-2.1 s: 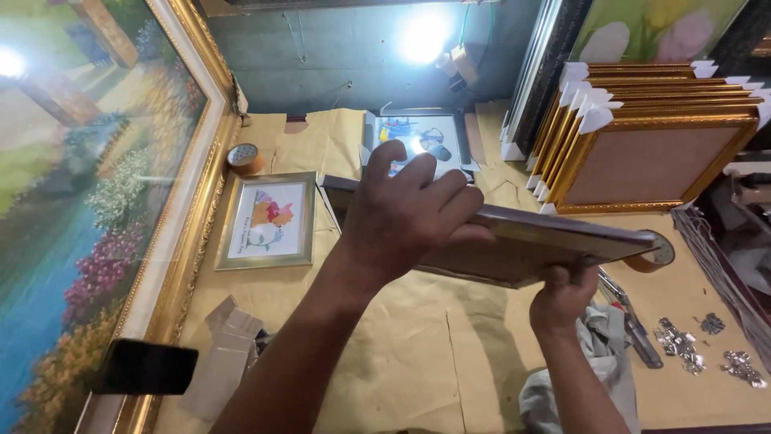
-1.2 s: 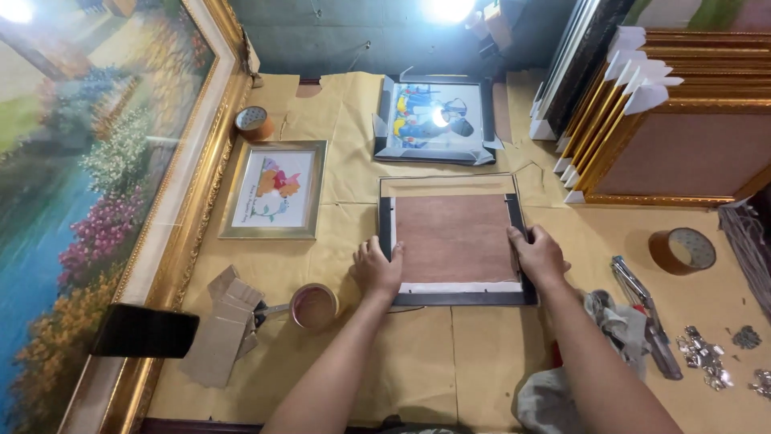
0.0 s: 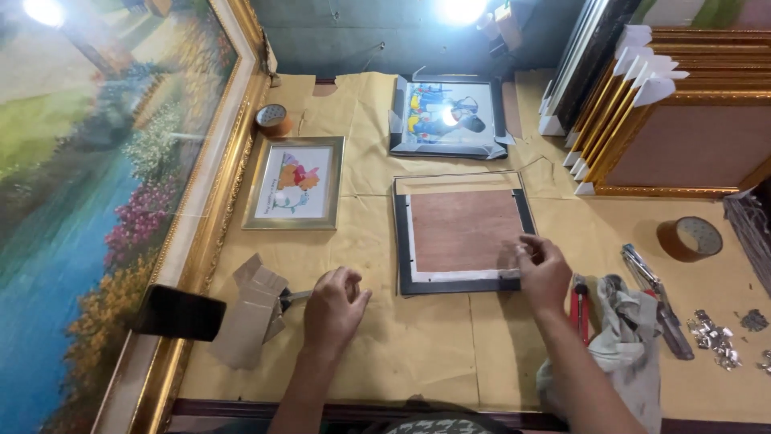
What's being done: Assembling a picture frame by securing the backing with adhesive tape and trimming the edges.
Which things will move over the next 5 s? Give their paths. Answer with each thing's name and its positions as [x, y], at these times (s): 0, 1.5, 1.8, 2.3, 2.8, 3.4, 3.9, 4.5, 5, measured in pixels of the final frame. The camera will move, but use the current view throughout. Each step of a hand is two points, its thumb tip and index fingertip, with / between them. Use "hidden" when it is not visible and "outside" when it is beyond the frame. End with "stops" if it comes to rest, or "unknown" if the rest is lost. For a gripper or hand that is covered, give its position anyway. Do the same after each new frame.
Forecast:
tan tape roll with pink core: [346, 287] [394, 285] [376, 292] hidden hidden hidden hidden hidden hidden
left hand: [370, 295]/[360, 281] [416, 277]/[399, 278] [413, 279]/[389, 273] [422, 281]/[397, 266] [426, 281]/[400, 261] [425, 285]/[400, 263] [422, 284]/[399, 260] [418, 282]/[397, 255] [414, 282]/[393, 254]
right hand: [517, 250]/[524, 239] [526, 262]/[525, 263] [540, 266]/[540, 268] [544, 266]/[546, 266] [546, 272]/[547, 272] [544, 272]/[546, 272] [543, 273]/[545, 271] [543, 264]/[556, 257] [573, 271]/[581, 263]

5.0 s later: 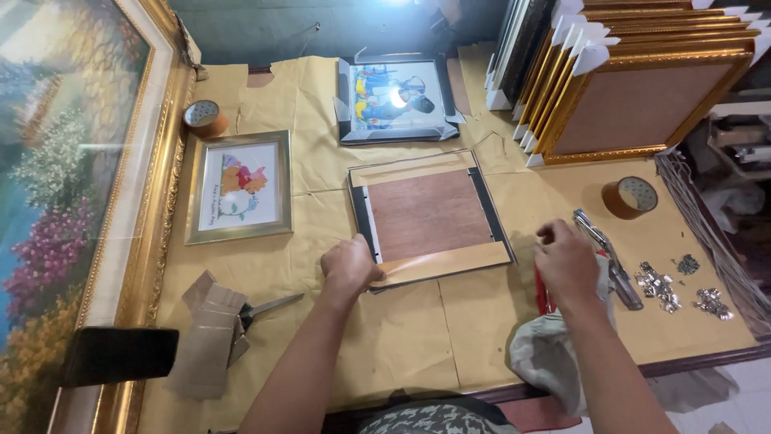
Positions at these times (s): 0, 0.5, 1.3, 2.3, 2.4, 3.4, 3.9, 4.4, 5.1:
grey cloth rag: [557, 338] [533, 339] [527, 335] [518, 339] [516, 336] [501, 339] [481, 326] [475, 327] [472, 332]
left hand: [384, 278]/[359, 251] [379, 276]/[358, 252] [378, 276]/[356, 250] [380, 273]/[358, 249] [381, 273]/[358, 250] [365, 259]/[360, 251] [362, 253]/[366, 241] [361, 241]/[365, 249] [362, 247]/[367, 247]
right hand: [536, 246]/[543, 236] [533, 261]/[539, 247] [487, 260]/[485, 243] [450, 282]/[445, 255] [434, 284]/[429, 257] [418, 289]/[413, 259] [381, 295]/[371, 276] [376, 306]/[363, 280] [369, 296]/[362, 280]

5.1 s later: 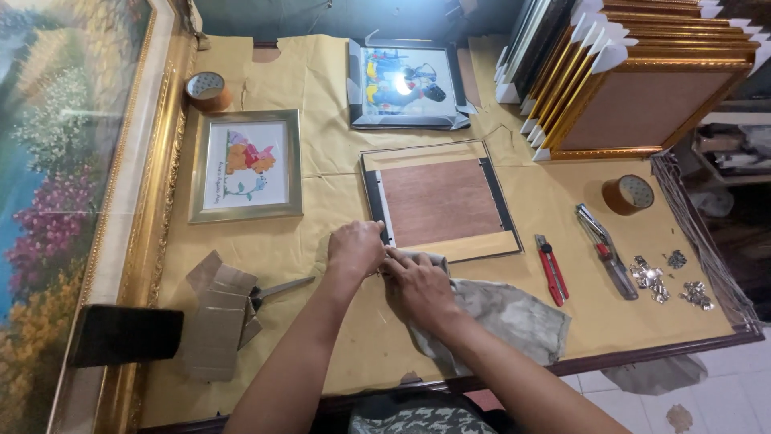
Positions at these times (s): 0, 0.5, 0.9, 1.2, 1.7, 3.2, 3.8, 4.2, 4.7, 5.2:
grey cloth rag: [496, 317] [497, 330] [500, 333] [510, 331] [496, 330] [496, 340] [516, 345] [524, 337] [531, 314] [531, 294]
red utility knife: [552, 270] [552, 270] [552, 270] [552, 270] [552, 270] [552, 270] [552, 270] [549, 255] [567, 211] [459, 248]
left hand: [380, 233]/[383, 233] [383, 248]/[380, 228] [383, 244]/[379, 231] [385, 249]/[381, 231] [386, 258]/[380, 234] [384, 230]/[377, 236] [381, 249]/[379, 231] [380, 245]/[379, 231] stops
right hand: [388, 281]/[381, 265] [478, 264]/[468, 238] [490, 273]/[479, 243] [514, 257]/[505, 231] [465, 283]/[453, 246] [406, 292]/[389, 268] [533, 267]/[529, 269] [540, 258]/[558, 251] [550, 214]/[572, 209] [460, 228]/[457, 228]

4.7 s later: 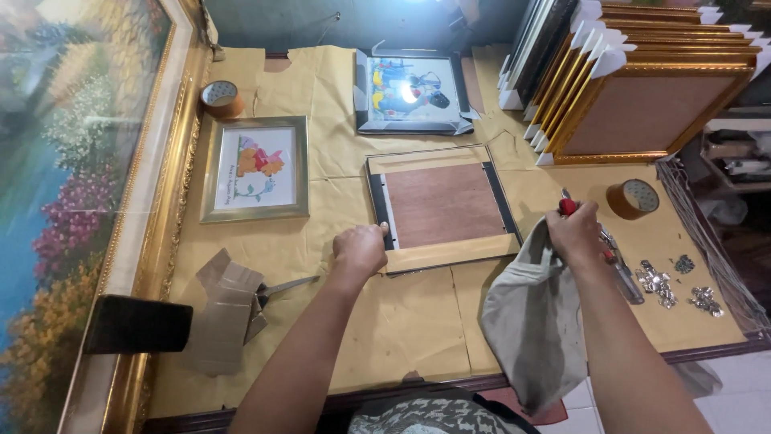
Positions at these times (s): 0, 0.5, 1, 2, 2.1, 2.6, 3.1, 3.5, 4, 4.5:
grey cloth rag: [534, 316] [540, 298] stops
red utility knife: [569, 212] [457, 244] [392, 284] [394, 284] [395, 284] [395, 285] [396, 298] [397, 312] [426, 276] [461, 278]
left hand: [383, 238]/[382, 235] [383, 239]/[377, 239] [385, 227]/[376, 240] [386, 231]/[377, 239] [387, 235]/[377, 240] [387, 241]/[379, 239] [385, 228]/[381, 238] [386, 228]/[378, 242] [376, 252]/[379, 231] [361, 286]/[357, 260]
right hand: [552, 216]/[574, 211] [459, 226]/[457, 227] [386, 269]/[400, 278] [384, 269]/[402, 279] [385, 270]/[403, 279] [384, 279]/[402, 280] [387, 284]/[406, 292] [389, 300]/[408, 309] [417, 256]/[425, 275] [451, 260]/[451, 281]

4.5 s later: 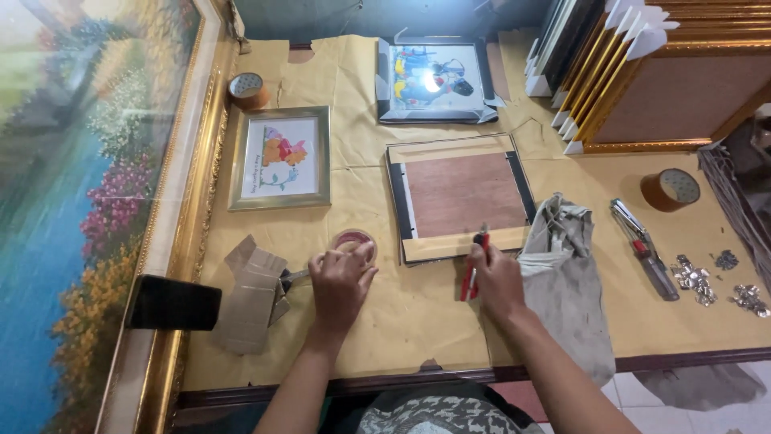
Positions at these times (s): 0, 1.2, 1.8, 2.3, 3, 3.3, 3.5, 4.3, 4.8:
black picture frame with brown backing: [461, 197] [469, 193] [471, 194] [488, 176] [471, 183] stops
tan tape roll with pink core: [353, 248] [345, 258] [345, 258] [345, 258] [345, 258] [345, 258] [346, 254] [417, 237] [431, 251]
grey cloth rag: [563, 287] [563, 287] [563, 287] [563, 287] [590, 328] [610, 288] stops
red utility knife: [475, 264] [579, 234] [582, 177] [597, 225] [601, 272] [569, 255] [536, 254] [509, 288] [509, 288]
left hand: [375, 271]/[371, 245] [443, 193]/[421, 181] [490, 240]/[447, 228] [453, 201]/[417, 179] [431, 252]/[432, 219] [433, 274]/[433, 240] [379, 285]/[370, 258] [431, 255]/[416, 226] [440, 275]/[436, 261]
right hand: [466, 247]/[466, 268] [542, 229]/[536, 248] [546, 173]/[547, 189] [560, 215]/[559, 207] [574, 269]/[586, 272] [557, 251]/[570, 242] [529, 257]/[534, 265] [431, 271]/[436, 238] [447, 261]/[450, 232]

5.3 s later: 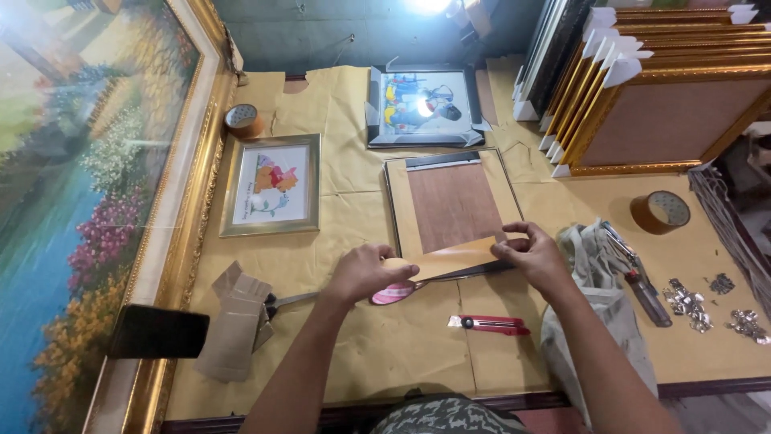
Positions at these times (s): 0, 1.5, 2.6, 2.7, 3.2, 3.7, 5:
grey cloth rag: [595, 307] [595, 307] [579, 323] [576, 324] [554, 347] [519, 351] [512, 348]
left hand: [413, 272]/[394, 270] [421, 272]/[395, 254] [412, 275]/[393, 257] [408, 276]/[395, 257] [408, 275]/[391, 259] [406, 271]/[391, 256] [396, 253]/[393, 253]
right hand: [497, 249]/[508, 229] [513, 259]/[520, 241] [568, 254]/[587, 234] [567, 260]/[609, 244] [554, 259]/[563, 274] [460, 269]/[462, 261] [445, 294]/[429, 269]

